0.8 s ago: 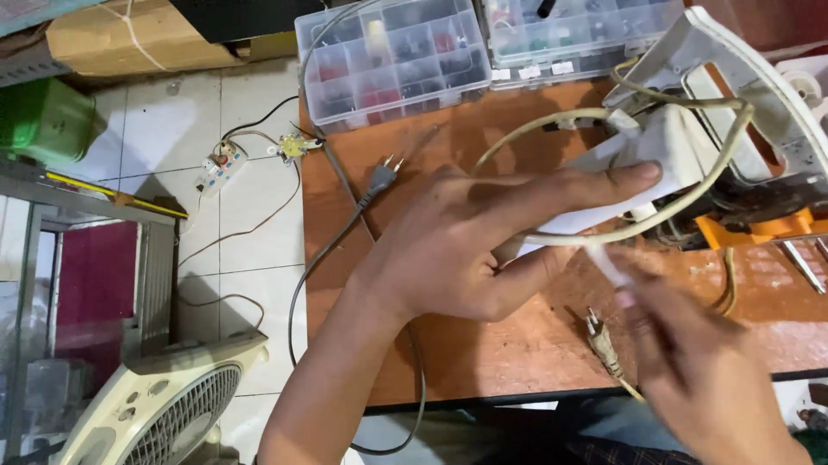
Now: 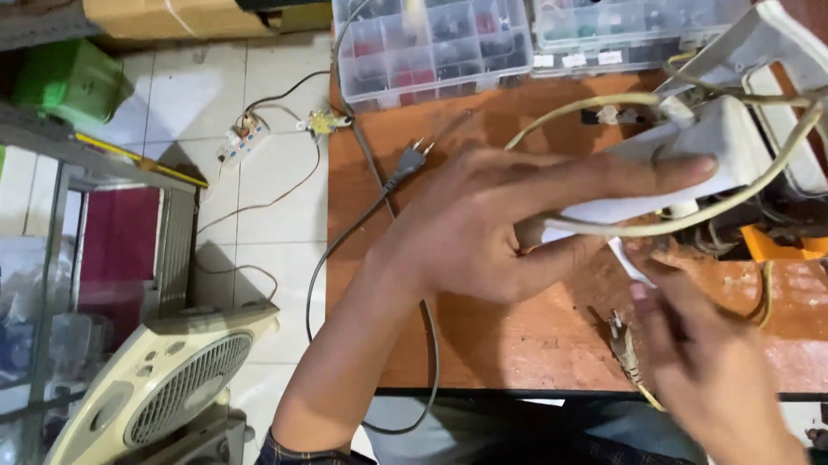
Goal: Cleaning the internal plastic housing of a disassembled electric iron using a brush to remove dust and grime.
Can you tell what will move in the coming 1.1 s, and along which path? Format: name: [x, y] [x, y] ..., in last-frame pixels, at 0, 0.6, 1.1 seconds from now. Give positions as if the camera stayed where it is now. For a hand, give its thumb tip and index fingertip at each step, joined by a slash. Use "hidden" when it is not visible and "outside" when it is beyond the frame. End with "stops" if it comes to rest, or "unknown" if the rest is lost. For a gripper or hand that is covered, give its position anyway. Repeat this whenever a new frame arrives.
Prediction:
white plastic housing shell: [660, 174] [678, 169] [588, 144]
small white brush: [634, 267] [605, 280] hidden
beige power cord with plug: [686, 220] [676, 237] [597, 81]
left hand: [595, 215]/[670, 179] [616, 217]/[707, 192] [587, 183]/[652, 221]
right hand: [640, 300]/[638, 254] [604, 294]/[596, 267] [613, 233]/[626, 262]

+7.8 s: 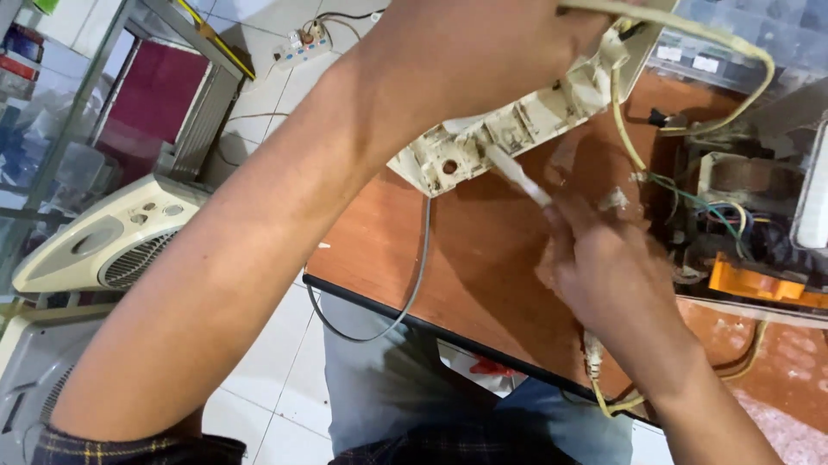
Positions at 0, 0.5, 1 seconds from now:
white plastic housing shell: [517, 116] [505, 120] [495, 122]
small white brush: [524, 181] [558, 209] outside
beige power cord with plug: [686, 26] [695, 41] [702, 54]
right hand: [555, 224]/[544, 184] [588, 256]/[584, 261] [755, 377]/[757, 379]

